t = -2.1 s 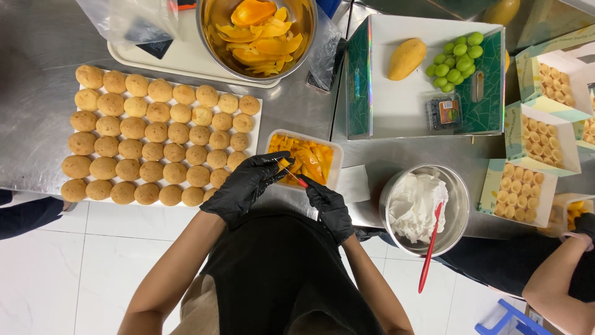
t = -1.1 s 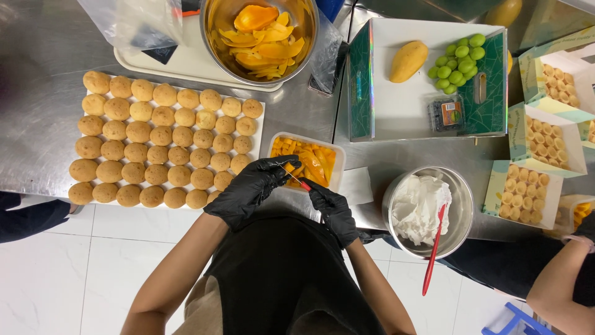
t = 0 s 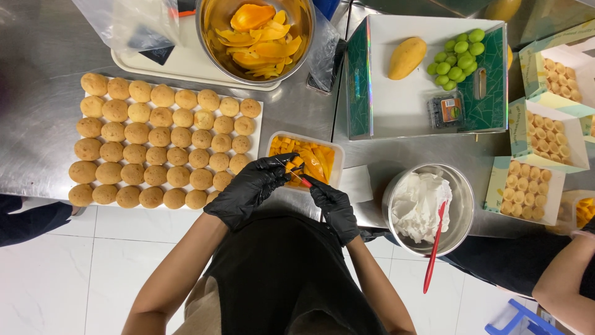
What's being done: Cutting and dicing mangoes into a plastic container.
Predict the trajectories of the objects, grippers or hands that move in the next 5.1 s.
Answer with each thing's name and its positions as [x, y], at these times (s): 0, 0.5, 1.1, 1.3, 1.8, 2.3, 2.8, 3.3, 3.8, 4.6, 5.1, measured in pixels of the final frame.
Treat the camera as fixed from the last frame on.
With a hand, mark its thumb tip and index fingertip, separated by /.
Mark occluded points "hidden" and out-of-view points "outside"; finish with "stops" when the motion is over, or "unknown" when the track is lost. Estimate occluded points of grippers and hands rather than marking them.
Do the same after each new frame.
red-handled paring knife: [304, 181] [336, 169] [347, 170] [342, 172] [337, 176] [328, 172] [325, 177] [317, 172] [323, 175] [321, 175] [316, 171]
bunch of mango slices: hidden hidden hidden [307, 170] [303, 166] [301, 176] [293, 172] [293, 178] [288, 170] [293, 167] [295, 173]
left hand: [283, 167]/[293, 157] [293, 172]/[300, 157] [309, 178]/[314, 168] [316, 172]/[318, 151] [314, 164]/[315, 149] [314, 165]/[318, 164] [302, 165]/[309, 155] [305, 171]/[309, 163] [298, 159]/[305, 154] [297, 155]/[302, 152] [300, 157]/[309, 155]
right hand: [313, 192]/[310, 183] [343, 185]/[337, 177] [355, 185]/[347, 186] [351, 187]/[345, 182] [343, 190]/[341, 177] [334, 186]/[333, 173] [333, 190]/[331, 178] [325, 186]/[324, 176] [328, 188]/[328, 175] [328, 189]/[326, 177] [322, 185]/[322, 172]

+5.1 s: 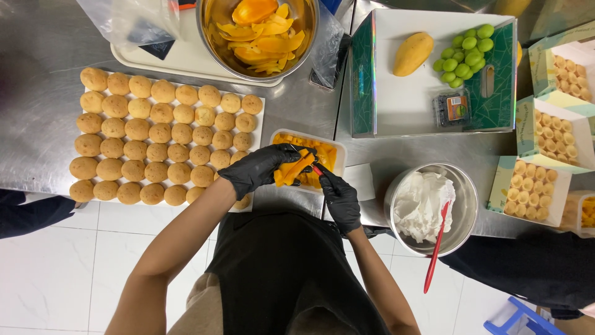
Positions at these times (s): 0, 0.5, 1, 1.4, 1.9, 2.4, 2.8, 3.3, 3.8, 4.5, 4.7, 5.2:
red-handled paring knife: [315, 168] [318, 174] [317, 178] [319, 177] [318, 171] [317, 174] [312, 176] [311, 176] [313, 169] [314, 172] [315, 173] [305, 182]
bunch of mango slices: [293, 169] [289, 167] [292, 166] [294, 167] [298, 165] [287, 163] [288, 162] [292, 167] [299, 166] [289, 168] [285, 167] [282, 165]
left hand: [298, 154]/[307, 152] [287, 151]/[299, 153] [292, 158]/[302, 152] [294, 159]/[305, 153] [292, 146]/[308, 149] [282, 130]/[303, 150] [281, 129]/[305, 149] [274, 126]/[313, 151] [268, 127]/[313, 148] [262, 129]/[305, 151] stops
right hand: [320, 182]/[321, 169] [323, 185]/[325, 170] [325, 191]/[323, 181] [324, 189]/[323, 179] [322, 183]/[323, 171] [326, 189]/[325, 178] [321, 189]/[319, 180] [319, 189]/[320, 180] [317, 182]/[320, 167] [319, 182]/[321, 164] [320, 184]/[323, 166] [316, 196]/[312, 188]

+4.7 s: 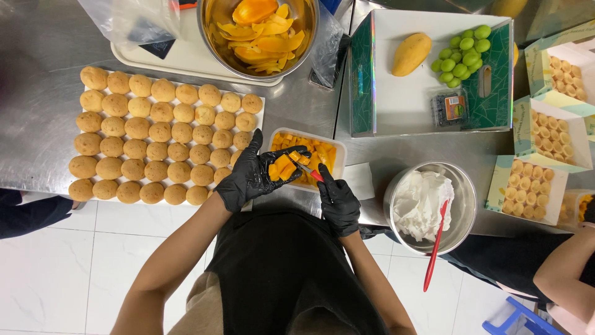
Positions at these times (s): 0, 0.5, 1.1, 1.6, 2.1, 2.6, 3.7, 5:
red-handled paring knife: [314, 173] [303, 182] [303, 178] [307, 174] [312, 175] [299, 181] [303, 174] [345, 168]
left hand: [258, 129]/[300, 149] [258, 127]/[300, 147] [260, 128]/[300, 146] [262, 133]/[301, 143] [256, 130]/[290, 145] [260, 124]/[301, 140] [267, 134]/[301, 138] [316, 164]/[325, 149]
right hand: [319, 184]/[322, 166] [314, 196]/[311, 188] [309, 191]/[310, 182] [310, 184]/[313, 169] [316, 190]/[317, 175] [309, 195]/[306, 185] [308, 185]/[308, 174] [351, 182]/[345, 175]

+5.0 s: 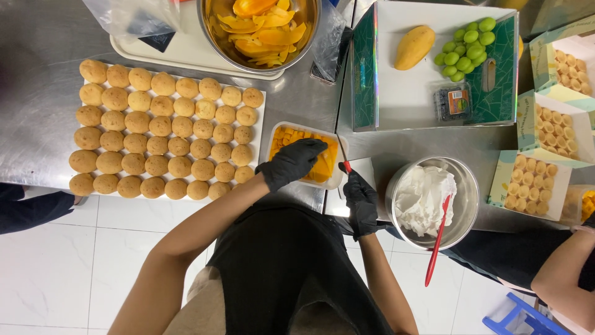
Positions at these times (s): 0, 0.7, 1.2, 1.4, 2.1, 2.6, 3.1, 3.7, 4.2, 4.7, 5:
red-handled paring knife: [346, 164] [349, 167] [337, 170] [328, 173] [311, 176] [314, 174] [307, 177] [310, 174] [306, 175] [311, 175] [306, 178]
long mango strip: hidden [320, 155] [306, 155] [301, 163] [282, 171] [285, 170] [277, 167] [278, 168] [285, 168] stops
left hand: [316, 160]/[326, 145] [319, 164]/[319, 156] [312, 148]/[320, 147] [309, 156]/[317, 155] [290, 161]/[300, 156] [290, 161]/[301, 154] [284, 159]/[291, 148] [283, 165]/[290, 152] [290, 167]/[297, 163] [282, 166]/[290, 155] [286, 162]/[294, 156]
right hand: [351, 178]/[345, 171] [355, 183]/[349, 176] [344, 184]/[343, 173] [333, 186]/[332, 173] [322, 190]/[319, 180] [319, 186]/[318, 172] [316, 191]/[314, 181] [316, 187]/[315, 175] [315, 187]/[314, 180] [317, 189]/[316, 177] [314, 192]/[312, 184]

